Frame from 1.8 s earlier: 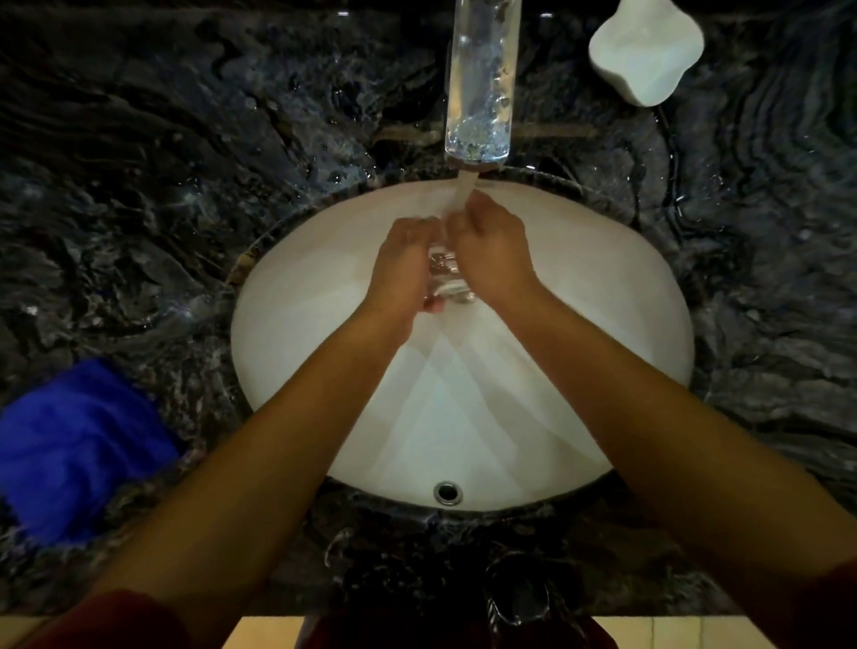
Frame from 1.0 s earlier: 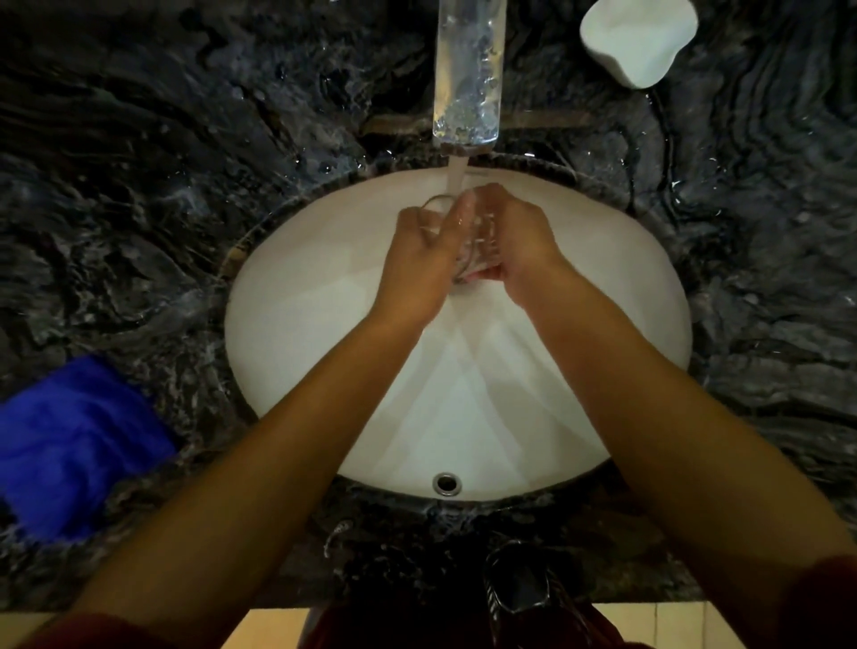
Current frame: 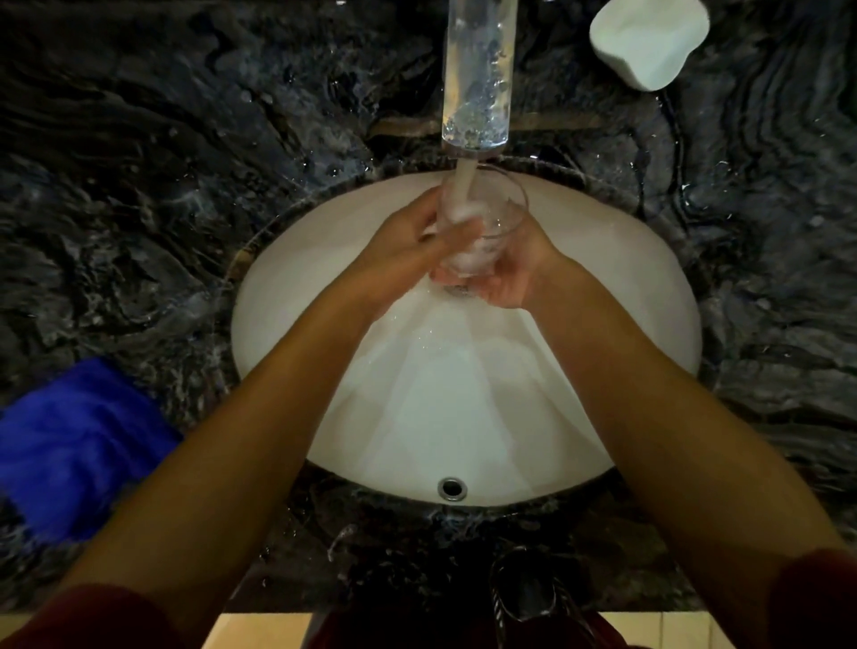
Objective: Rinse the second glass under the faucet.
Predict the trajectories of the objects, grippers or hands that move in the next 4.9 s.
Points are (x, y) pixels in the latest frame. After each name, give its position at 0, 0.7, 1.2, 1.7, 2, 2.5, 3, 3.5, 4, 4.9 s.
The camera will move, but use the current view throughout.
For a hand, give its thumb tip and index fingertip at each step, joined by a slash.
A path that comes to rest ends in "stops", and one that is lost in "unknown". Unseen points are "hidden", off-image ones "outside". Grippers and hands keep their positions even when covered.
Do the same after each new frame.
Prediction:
clear drinking glass: (477, 222) (461, 232) (446, 253) (465, 222) (468, 247) (467, 237) (450, 235) (453, 244) (465, 236) (452, 258)
left hand: (481, 231)/(476, 202) (483, 240)/(449, 211) (431, 222)/(453, 250) (429, 186)/(452, 207) (431, 210)/(449, 228) (450, 196)/(448, 206) (432, 221)/(445, 237) (422, 194)/(439, 209) (433, 190)/(453, 213) (449, 220)/(473, 256)
right hand: (463, 196)/(433, 220) (470, 228)/(452, 209) (442, 225)/(444, 215) (456, 246)/(450, 250) (475, 248)/(486, 248) (465, 206)/(437, 213) (417, 248)/(423, 263) (449, 206)/(435, 214) (446, 222)/(443, 233) (438, 214)/(447, 226)

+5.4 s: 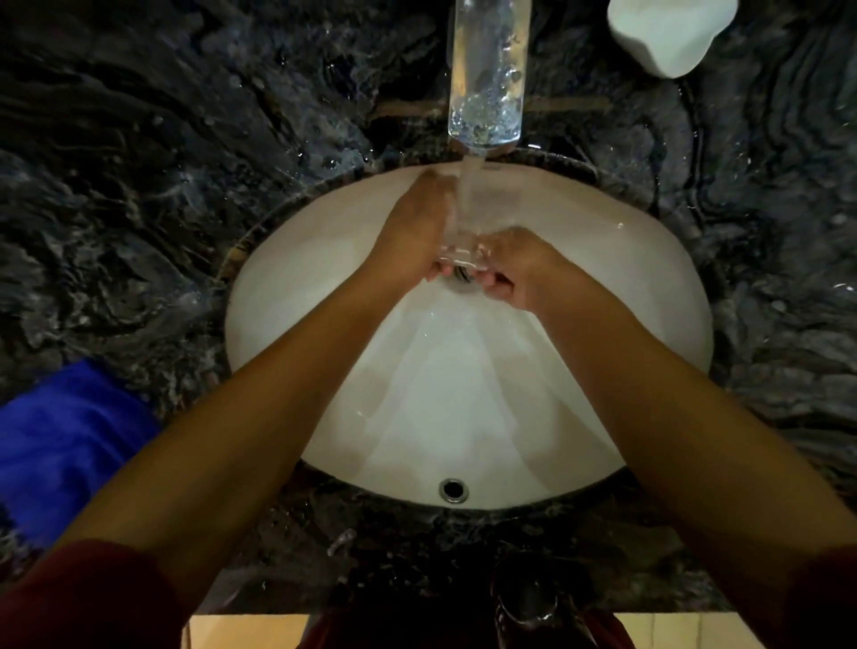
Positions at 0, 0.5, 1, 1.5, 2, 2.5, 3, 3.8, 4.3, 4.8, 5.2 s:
clear drinking glass: (477, 227) (475, 231) (455, 233) (454, 254) (468, 258) (470, 251) (459, 246) (455, 242) (453, 261) (442, 249) (484, 230)
left hand: (458, 194)/(458, 221) (513, 280)/(460, 189) (445, 179)/(482, 192) (445, 184)/(497, 225) (442, 196)/(490, 225) (445, 196)/(463, 216) (425, 226)/(437, 241) (423, 224)/(438, 237) (423, 223)/(430, 237) (416, 205)/(443, 230) (472, 216)/(462, 185)
right hand: (472, 251)/(458, 255) (479, 246)/(474, 257) (475, 189)/(461, 186) (452, 203)/(451, 189) (453, 200)/(449, 208) (468, 194)/(449, 213) (460, 199)/(465, 221) (454, 178)/(445, 207) (453, 183)/(437, 211) (445, 194)/(454, 209) (495, 205)/(451, 217)

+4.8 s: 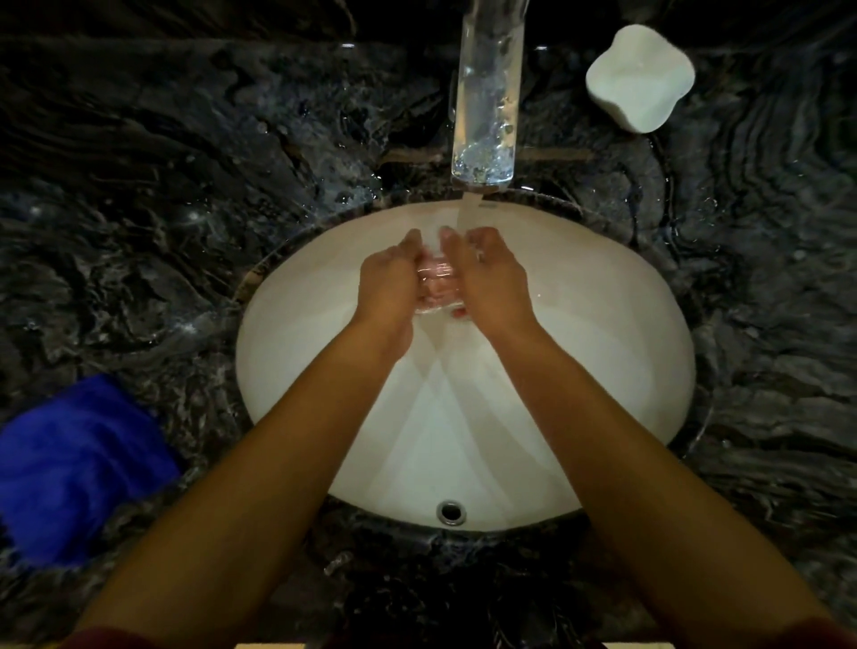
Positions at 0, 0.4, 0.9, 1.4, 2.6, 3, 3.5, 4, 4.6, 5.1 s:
clear drinking glass: (441, 278) (479, 261) (466, 263) (475, 255) (442, 272) (459, 287) (453, 280) (452, 254) (456, 276) (516, 263)
left hand: (417, 238)/(441, 261) (468, 248)/(459, 221) (456, 245)/(462, 238) (448, 265)/(442, 225) (423, 233)/(436, 249) (435, 247)/(454, 263) (447, 238)/(465, 254) (421, 198)/(455, 222) (428, 252)/(442, 249) (490, 325)/(484, 253)
right hand: (443, 229)/(452, 243) (488, 239)/(449, 250) (472, 207)/(477, 242) (504, 267)/(506, 215) (429, 280)/(412, 270) (444, 284)/(457, 299) (450, 225)/(442, 253) (456, 235)/(455, 233) (461, 221)/(459, 227) (536, 253)/(490, 260)

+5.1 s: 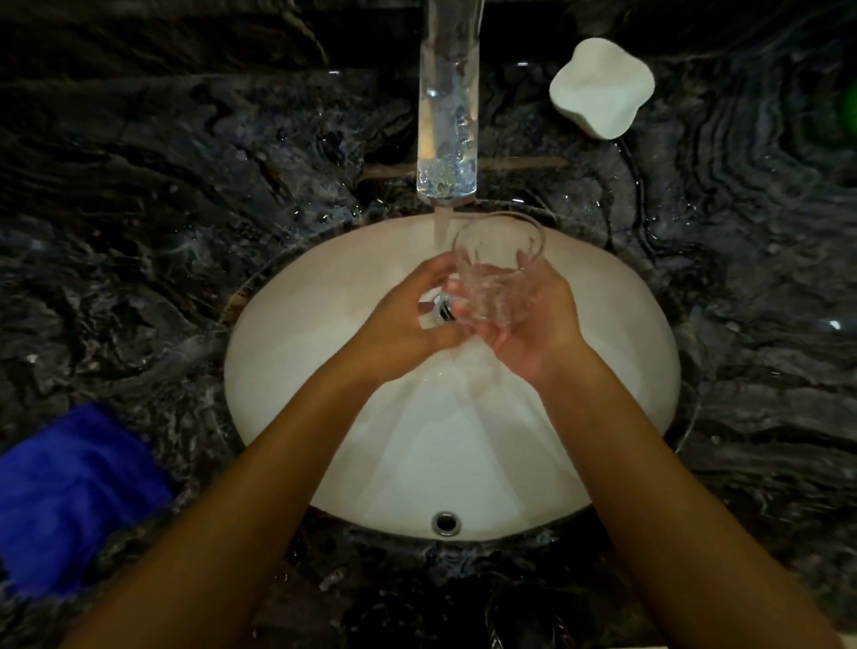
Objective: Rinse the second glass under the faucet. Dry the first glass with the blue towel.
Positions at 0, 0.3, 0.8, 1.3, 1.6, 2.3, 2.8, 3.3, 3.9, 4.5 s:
clear drinking glass: (495, 268) (462, 283) (433, 321) (425, 316) (390, 323) (298, 346) (285, 419) (231, 632) outside outside
left hand: (473, 330)/(463, 260) (491, 296)/(466, 248) (398, 266)/(453, 284) (388, 258)/(449, 287) (417, 288)/(406, 281) (354, 387)/(278, 277) (337, 473)/(276, 351) (307, 647)/(162, 567) outside/(172, 639) outside/(191, 616)
right hand: (515, 258)/(470, 266) (491, 288)/(459, 324) (448, 290)/(432, 259) (476, 262)/(476, 236) (518, 126)/outside (439, 196)/(462, 41) (429, 199)/(465, 35) (408, 212)/(468, 35) (416, 220)/(460, 42) (91, 531)/(7, 486)

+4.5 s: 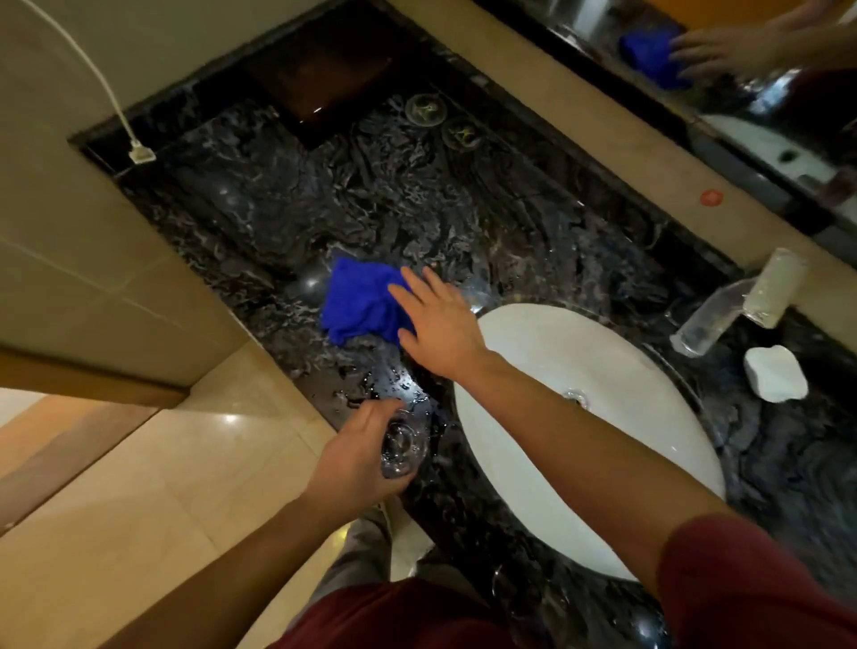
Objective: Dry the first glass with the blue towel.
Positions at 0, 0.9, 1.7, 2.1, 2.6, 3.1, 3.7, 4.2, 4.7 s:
clear drinking glass: (399, 443) (434, 377) (696, 404) (769, 478) (686, 488) (695, 510) (755, 456) (712, 447) (666, 438)
blue towel: (367, 300) (511, 316) (661, 465) (822, 521) outside (751, 513) (854, 499) outside outside
left hand: (417, 473)/(404, 403) (433, 363)/(425, 354) (701, 371)/(704, 358) (772, 424)/(782, 460) (695, 388)/(783, 468) (751, 341)/(791, 444) (730, 359)/(812, 429) (705, 353)/(830, 417) (699, 316)/(806, 366)
right hand: (401, 328)/(396, 282) (566, 298)/(567, 305) (836, 488)/(715, 396) outside outside (748, 534)/(740, 457) outside (767, 503)/outside outside

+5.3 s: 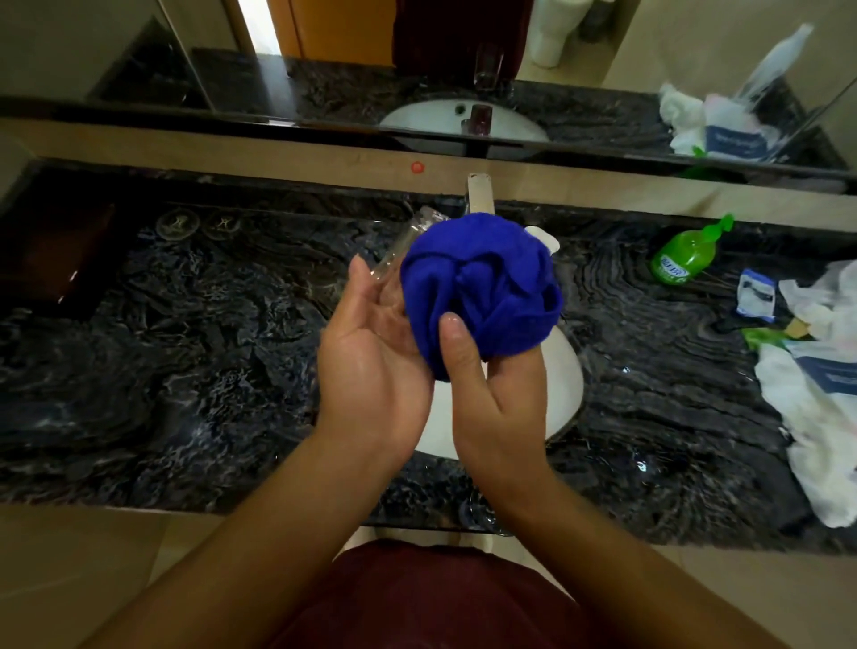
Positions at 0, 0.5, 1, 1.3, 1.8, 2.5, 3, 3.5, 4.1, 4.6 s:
clear drinking glass: (418, 261) (406, 317) (447, 366) (445, 373) (461, 349) (452, 326) (434, 324) (458, 338) (461, 316) (488, 339)
blue towel: (479, 286) (479, 299) (487, 360) (496, 360) (530, 320) (568, 270) (500, 320) (490, 348) (544, 311) (559, 330)
left hand: (361, 268)/(430, 251) (368, 221)/(422, 276) (440, 264)/(459, 291) (446, 268)/(454, 306) (452, 290)/(460, 282) (410, 288)/(457, 299) (409, 273)/(436, 294) (451, 281)/(462, 285) (448, 261)/(503, 308) (461, 283)/(484, 292)
right hand: (449, 315)/(455, 292) (476, 285)/(469, 254) (488, 295)/(458, 301) (499, 287)/(471, 292) (545, 264)/(539, 267) (563, 281)/(548, 272) (480, 419)/(450, 352) (454, 437)/(433, 360) (503, 326)/(492, 335) (513, 327)/(565, 226)

